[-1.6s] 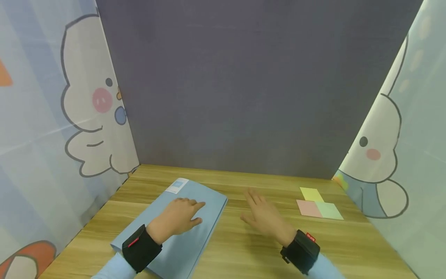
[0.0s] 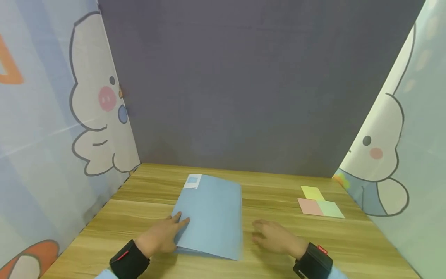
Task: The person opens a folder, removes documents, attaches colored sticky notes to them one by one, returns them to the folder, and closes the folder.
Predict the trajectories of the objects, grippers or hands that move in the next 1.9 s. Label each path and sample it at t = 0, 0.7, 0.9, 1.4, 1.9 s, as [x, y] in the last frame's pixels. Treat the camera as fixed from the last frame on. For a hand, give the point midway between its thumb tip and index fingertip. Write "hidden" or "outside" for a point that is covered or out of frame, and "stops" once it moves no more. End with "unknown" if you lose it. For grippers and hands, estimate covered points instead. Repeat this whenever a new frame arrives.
light blue folder: [211, 215] [239, 214] [240, 214] [239, 212] [239, 205]
left hand: [177, 239] [213, 245] [218, 247] [248, 245] [243, 229]
right hand: [252, 236] [265, 242] [268, 240] [288, 239] [272, 235]

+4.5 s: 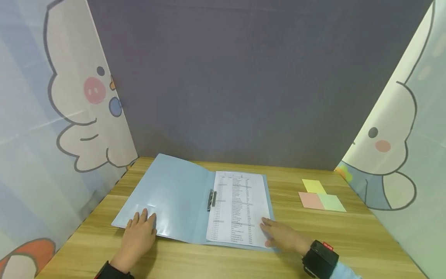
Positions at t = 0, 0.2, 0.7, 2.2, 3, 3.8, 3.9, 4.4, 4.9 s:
light blue folder: [199, 205] [199, 205] [199, 205] [204, 213] [205, 223] [201, 229] stops
stack of printed documents: [239, 207] [239, 207] [239, 207] [247, 216] [248, 225] stops
left hand: [151, 228] [162, 222] [189, 224] [197, 242] [202, 230] [218, 228] stops
right hand: [265, 242] [265, 242] [264, 242] [267, 214] [264, 225] stops

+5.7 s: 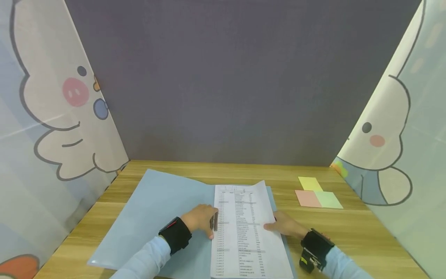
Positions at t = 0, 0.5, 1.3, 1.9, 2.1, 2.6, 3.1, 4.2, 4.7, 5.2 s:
light blue folder: [198, 234] [197, 228] [200, 229] [200, 229] [200, 229] [200, 230] [199, 229] [182, 225] [171, 222] [160, 219]
stack of printed documents: [247, 228] [246, 229] [247, 227] [247, 227] [247, 227] [247, 228] [248, 228] [257, 226] [265, 227] [264, 228]
left hand: [214, 232] [211, 227] [212, 202] [212, 201] [212, 201] [206, 219] [204, 274] [182, 262] unknown
right hand: [263, 228] [263, 229] [264, 228] [263, 228] [263, 228] [264, 229] [263, 229] [275, 225] [283, 226] [281, 223]

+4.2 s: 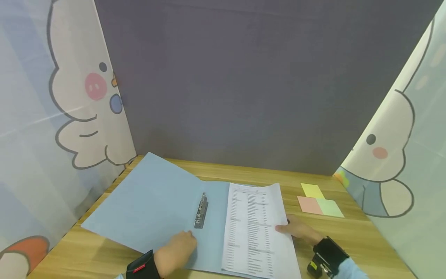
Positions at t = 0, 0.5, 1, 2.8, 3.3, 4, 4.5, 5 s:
light blue folder: [188, 219] [178, 216] [168, 212] [141, 178] stops
right hand: [276, 228] [283, 230] [282, 227] [258, 246] unknown

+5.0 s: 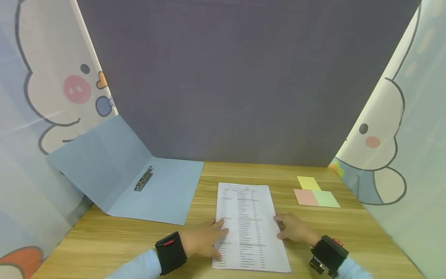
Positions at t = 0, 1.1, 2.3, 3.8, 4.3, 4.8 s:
stack of printed documents: [247, 224] [237, 224] [235, 222] [235, 200] stops
pink sticky note pad: [305, 198] [305, 198] [305, 198] hidden [298, 208] [249, 220]
right hand: [278, 233] [265, 232] [265, 232] unknown

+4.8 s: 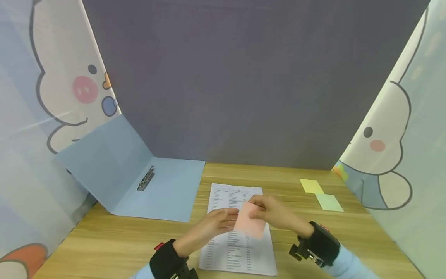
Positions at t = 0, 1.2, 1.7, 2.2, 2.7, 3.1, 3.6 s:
pink sticky note pad: [250, 220] [231, 221] [230, 221] [233, 223] [233, 223] stops
left hand: [235, 217] [233, 205] [229, 204] [232, 206] [232, 209] [239, 216] [236, 216]
right hand: [248, 218] [226, 238] [225, 238] [228, 237] [232, 226] [237, 220] [241, 214]

